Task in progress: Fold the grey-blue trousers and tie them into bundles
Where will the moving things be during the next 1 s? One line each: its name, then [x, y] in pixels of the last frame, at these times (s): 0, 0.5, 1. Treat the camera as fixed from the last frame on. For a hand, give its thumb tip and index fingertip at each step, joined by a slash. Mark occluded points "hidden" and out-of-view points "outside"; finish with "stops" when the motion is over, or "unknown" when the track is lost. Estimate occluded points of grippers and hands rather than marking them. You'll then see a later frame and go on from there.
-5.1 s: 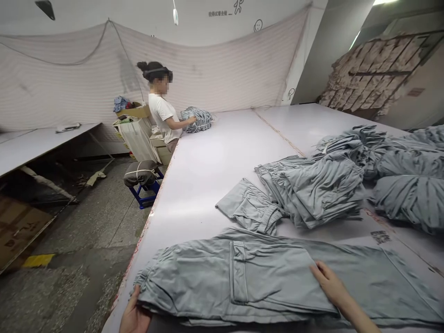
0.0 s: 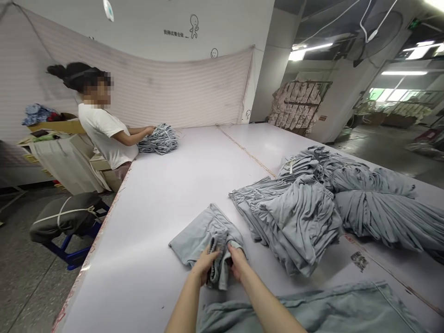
grey-blue cargo trousers: [208, 240] [215, 327] outside
left hand: [221, 247]/[220, 243] [67, 319]/[92, 285] outside
right hand: [224, 239]/[223, 243] [305, 265]/[291, 251] outside

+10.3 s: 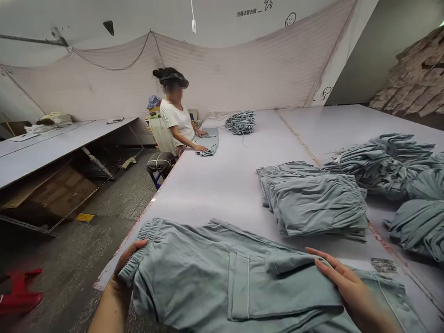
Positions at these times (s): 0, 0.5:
grey-blue cargo trousers: [234, 280] [212, 258]
right hand: [317, 260]/[305, 248] [283, 271]/[284, 265]

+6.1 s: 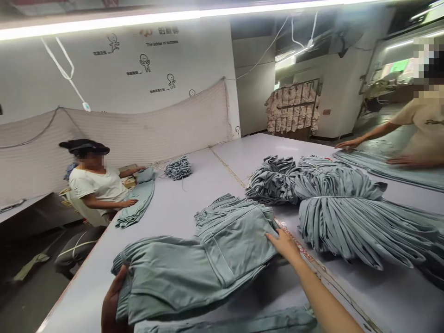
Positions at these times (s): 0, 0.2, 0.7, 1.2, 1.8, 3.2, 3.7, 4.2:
grey-blue cargo trousers: [201, 264] [204, 266] outside outside outside outside outside outside
left hand: [131, 271]/[135, 256] [99, 289]/[111, 267] outside outside unknown
right hand: [268, 233]/[272, 232] [268, 231]/[266, 232] outside/[253, 308] outside outside outside [276, 252]/[279, 246] [260, 246]/[259, 243]

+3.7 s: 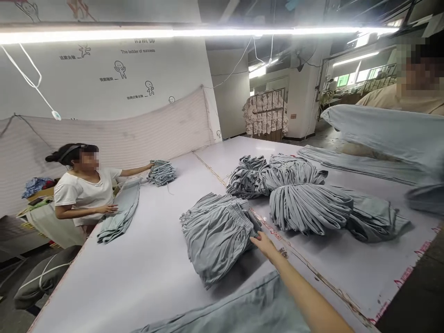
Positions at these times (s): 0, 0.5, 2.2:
grey-blue cargo trousers: [221, 236] [220, 230] outside
right hand: [253, 237]/[256, 233] [239, 234]/[238, 232] [217, 272]/[220, 259]

